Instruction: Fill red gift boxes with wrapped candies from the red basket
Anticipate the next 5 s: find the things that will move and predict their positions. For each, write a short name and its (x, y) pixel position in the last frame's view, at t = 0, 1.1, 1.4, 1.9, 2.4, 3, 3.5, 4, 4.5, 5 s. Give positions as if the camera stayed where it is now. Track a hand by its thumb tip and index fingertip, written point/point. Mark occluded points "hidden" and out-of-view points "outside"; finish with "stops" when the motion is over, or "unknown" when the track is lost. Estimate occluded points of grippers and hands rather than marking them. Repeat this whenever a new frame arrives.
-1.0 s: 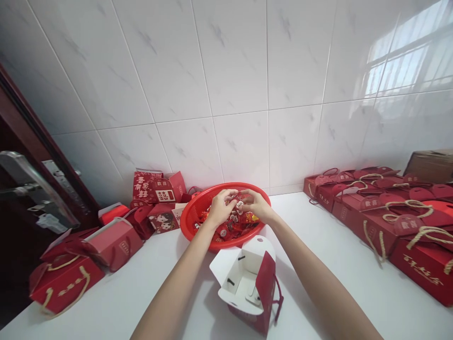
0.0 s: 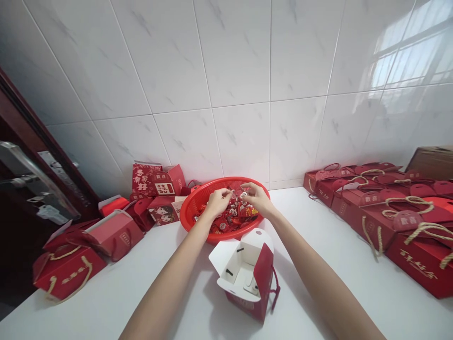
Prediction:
left hand: (237, 195)/(236, 198) (230, 198)/(236, 192) (230, 191)/(232, 182) (233, 189)/(233, 177) (232, 194)/(237, 186) (240, 193)/(241, 180) (226, 228)/(232, 213) (228, 229)/(237, 216) (229, 203)/(231, 200) (230, 195)/(232, 192)

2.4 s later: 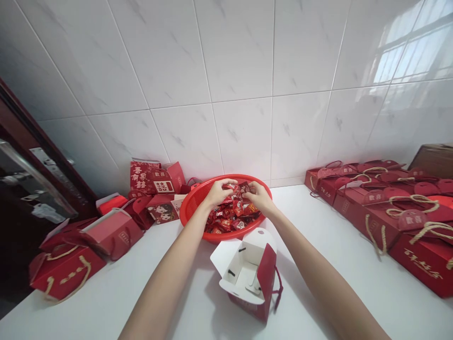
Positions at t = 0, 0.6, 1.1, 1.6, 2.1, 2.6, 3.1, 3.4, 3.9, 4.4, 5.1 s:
left hand: (232, 193)/(238, 185) (241, 192)/(242, 178) (227, 227)/(233, 212) (229, 228)/(237, 215) (230, 202)/(232, 199) (231, 194)/(233, 191) (233, 192)/(233, 188) (233, 193)/(232, 189) (231, 196)/(232, 188) (235, 196)/(233, 185) (211, 223)/(223, 220)

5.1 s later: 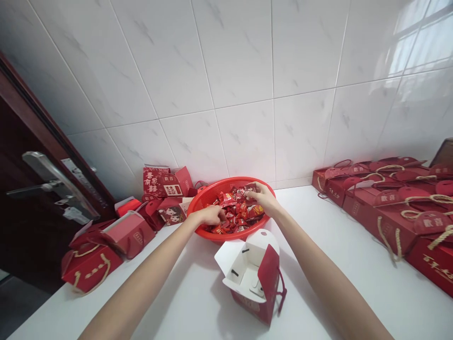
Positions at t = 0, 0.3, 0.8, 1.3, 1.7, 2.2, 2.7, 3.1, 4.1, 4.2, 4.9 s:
bunch of red wrapped candies: (250, 190) (250, 188) (252, 188) (256, 185) (255, 185) (256, 185) (257, 185) (253, 186) (239, 195) stops
left hand: (217, 224)/(229, 221) (213, 227)/(230, 217) (221, 222)/(225, 220) (234, 201)/(228, 207) (230, 197)/(233, 208) (233, 209)/(234, 212) (260, 219)/(261, 215) (238, 193)/(236, 194) (241, 202)/(240, 189) (241, 202)/(241, 189) (241, 197)/(240, 187)
right hand: (244, 193)/(247, 189) (246, 189)/(248, 187) (246, 188)/(249, 186) (251, 180)/(255, 183) (251, 181)/(255, 183) (252, 180)/(255, 183) (252, 178)/(256, 183) (250, 181)/(251, 184) (240, 196)/(239, 196) (239, 198)/(235, 194) (234, 204)/(236, 190)

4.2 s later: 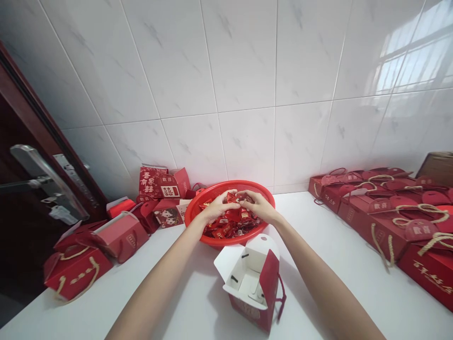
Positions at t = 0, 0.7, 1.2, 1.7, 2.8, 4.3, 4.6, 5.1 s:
bunch of red wrapped candies: (239, 199) (239, 200) (253, 189) (251, 189) (264, 192) (260, 199) stops
left hand: (241, 205)/(241, 193) (241, 201)/(240, 191) (238, 235)/(237, 234) (232, 209)/(231, 199) (231, 234)/(228, 233) (226, 207)/(225, 205) (225, 213)/(226, 202) (231, 200)/(232, 194)
right hand: (240, 202)/(235, 197) (235, 207)/(235, 194) (247, 191)/(252, 185) (249, 191)/(248, 186) (260, 190)/(260, 183) (252, 198)/(255, 191) (252, 199)/(255, 191) (252, 202)/(253, 191)

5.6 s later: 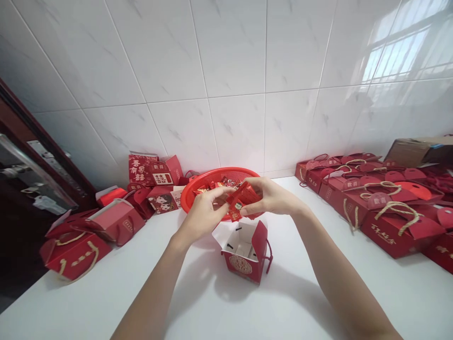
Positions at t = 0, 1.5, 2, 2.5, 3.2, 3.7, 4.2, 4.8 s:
red gift box with round gold emblem: (243, 252) hidden (244, 263) (245, 263) (250, 261) (262, 258) (261, 260) (255, 255)
bunch of red wrapped candies: (243, 200) (237, 243) (240, 258) (242, 262) (247, 267) hidden hidden hidden
right hand: (240, 214)/(238, 200) (246, 238)/(242, 242) (255, 260)/(260, 261) (244, 264)/(238, 273) (264, 258)/(257, 256) (269, 250)/(265, 219) (274, 245)/(262, 240) (272, 245)/(278, 254)

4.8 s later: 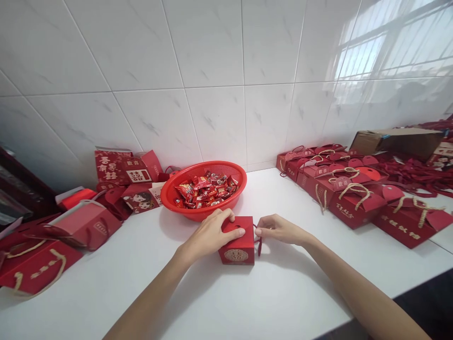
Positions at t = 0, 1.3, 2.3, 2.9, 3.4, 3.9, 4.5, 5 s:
red gift box with round gold emblem: (238, 242) (244, 241) (247, 234) (425, 249) (416, 234) (409, 223) hidden hidden
left hand: (242, 228)/(230, 226) (226, 229)/(234, 215) (251, 243)/(248, 191) (230, 226)/(233, 213) (231, 229)/(234, 221) (237, 235)/(243, 229) unknown
right hand: (253, 230)/(258, 238) (251, 235)/(247, 238) (247, 196)/(248, 204) outside unknown

